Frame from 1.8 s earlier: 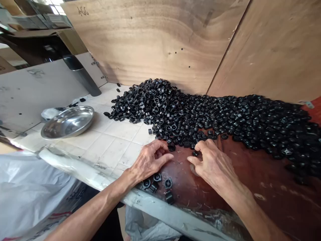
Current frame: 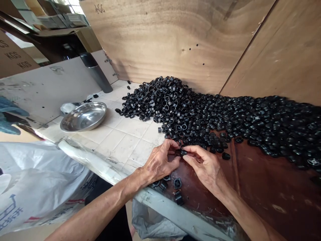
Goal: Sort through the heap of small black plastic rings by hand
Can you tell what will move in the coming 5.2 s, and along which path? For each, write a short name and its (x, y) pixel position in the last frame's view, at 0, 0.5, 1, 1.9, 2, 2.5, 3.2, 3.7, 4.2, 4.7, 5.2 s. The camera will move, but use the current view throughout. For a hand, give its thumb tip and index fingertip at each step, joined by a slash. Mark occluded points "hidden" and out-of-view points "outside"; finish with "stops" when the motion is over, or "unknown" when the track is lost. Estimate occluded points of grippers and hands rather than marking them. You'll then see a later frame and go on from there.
black plastic ring: (178, 153) (182, 154) (183, 157) (182, 154) (182, 154) (183, 171) (198, 182) stops
black plastic cap: hidden hidden hidden hidden hidden hidden (204, 151) (189, 153) stops
left hand: (179, 158)/(179, 147) (183, 161)/(185, 151) (183, 161)/(189, 154) (182, 159)/(185, 151) (182, 158)/(184, 151) (184, 174)/(187, 167) (180, 157)/(182, 151) (181, 159)/(183, 149) (183, 160)/(183, 150) stops
right hand: (185, 155)/(183, 150) (186, 156)/(187, 147) (189, 154)/(188, 163) (186, 157)/(188, 165) (185, 158)/(187, 163) (189, 162)/(196, 169) (204, 153)/(201, 148) (188, 155)/(190, 149) (188, 157)/(186, 152) (187, 157)/(185, 152) (190, 156)/(193, 155)

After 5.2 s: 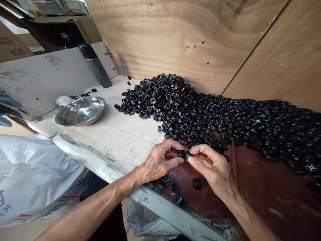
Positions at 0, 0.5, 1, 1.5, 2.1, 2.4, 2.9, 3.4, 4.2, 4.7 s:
black plastic ring: (182, 154) (183, 158) (183, 154) (184, 156) (185, 160) (183, 155) (183, 155) (184, 156) (192, 180) (192, 180)
black plastic cap: hidden hidden hidden hidden hidden hidden hidden hidden (196, 152) (188, 152)
left hand: (184, 160)/(184, 152) (186, 164)/(186, 157) (186, 160)/(184, 150) (185, 162)/(187, 154) (187, 166)/(189, 157) (183, 161)/(185, 154) (183, 160)/(185, 153) (184, 162)/(186, 156) (178, 152)/(180, 153) (174, 157)/(180, 150)
right hand: (190, 157)/(193, 156) (191, 156)/(190, 156) (190, 157)/(188, 152) (187, 156)/(186, 156) (190, 156)/(189, 148) (189, 159)/(192, 172) (187, 159)/(192, 168) (186, 159)/(188, 161) (196, 153)/(192, 151) (189, 154)/(187, 148)

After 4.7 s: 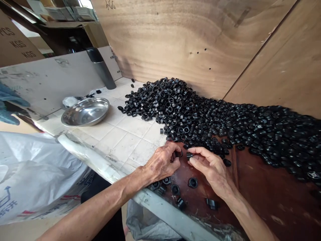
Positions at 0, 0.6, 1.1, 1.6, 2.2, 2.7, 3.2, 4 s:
black plastic ring: (179, 154) (187, 155) (178, 158) (191, 172) stops
black plastic ring: hidden hidden hidden (178, 160) (183, 158) (184, 157) (187, 158) (188, 158)
black plastic cap: hidden hidden hidden (192, 150) (188, 158) (189, 157) (188, 157) hidden
left hand: (175, 160)/(181, 153) (184, 160)/(186, 148) (186, 180)/(180, 174) (176, 162)/(182, 157) (178, 161)/(186, 152) (183, 162)/(184, 150) (186, 164)/(185, 155) (186, 164)/(186, 156)
right hand: (191, 157)/(189, 150) (190, 157)/(188, 152) (201, 150)/(203, 157) (191, 154)/(188, 149) (188, 160)/(188, 156) (189, 159)/(188, 154) (189, 159)/(187, 156) (191, 162)/(191, 168)

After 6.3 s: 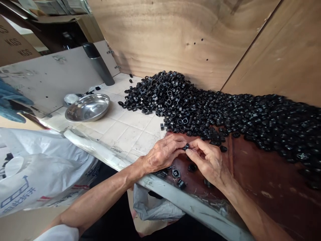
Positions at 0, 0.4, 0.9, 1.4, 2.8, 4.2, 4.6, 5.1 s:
black plastic ring: (193, 167) (193, 167) (177, 174) hidden hidden hidden hidden hidden
black plastic ring: (186, 147) (170, 162) (159, 162) (159, 162) (161, 154) hidden hidden hidden
black capped plastic ring: (176, 173) (176, 173) (168, 167) hidden hidden hidden hidden hidden
black capped plastic ring: (182, 184) (182, 184) (182, 184) (166, 189) hidden hidden hidden hidden
left hand: (182, 153)/(188, 147) (169, 163)/(175, 156) (173, 186)/(167, 161) (169, 200)/(171, 178) (158, 149)/(162, 147) (180, 137)/(177, 137) (183, 139)/(181, 133) (183, 140)/(182, 135)
right hand: (188, 150)/(189, 153) (191, 149)/(194, 152) (179, 193)/(182, 158) (165, 200)/(167, 183) unknown

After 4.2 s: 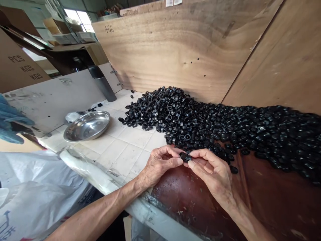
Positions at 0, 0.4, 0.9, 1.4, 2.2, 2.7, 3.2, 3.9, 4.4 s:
left hand: (183, 160)/(180, 160) (187, 163)/(184, 155) (187, 163)/(186, 157) (187, 162)/(187, 157) (187, 164)/(186, 158) (187, 166)/(187, 160) (185, 162)/(184, 157) (185, 163)/(184, 158) (185, 166)/(186, 160)
right hand: (190, 162)/(191, 158) (191, 162)/(188, 159) (193, 161)/(186, 159) (191, 160)/(189, 153) (190, 162)/(188, 160) (190, 159)/(190, 168) (188, 163)/(188, 167) (188, 163)/(192, 169) unknown

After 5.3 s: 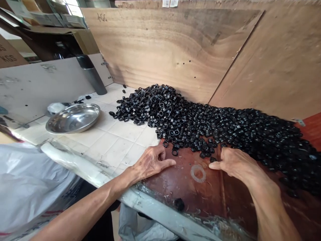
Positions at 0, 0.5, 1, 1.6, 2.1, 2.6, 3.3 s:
black plastic ring: (175, 152) (173, 154) (170, 157) (171, 156) (171, 153) stops
black plastic cap: (213, 160) (197, 155) (185, 160) (177, 151) (175, 153) hidden hidden
left hand: (176, 163)/(165, 163) (173, 157)/(174, 158) (171, 160)/(174, 154) (170, 161)/(173, 151) (173, 159)/(171, 149) (171, 159)/(171, 151) (171, 156)/(170, 150)
right hand: (209, 163)/(219, 162) (194, 154)/(200, 159) (187, 161)/(189, 160) (178, 153)/(178, 150) (175, 155)/(175, 152) (175, 154)/(174, 151) (172, 156)/(179, 165)

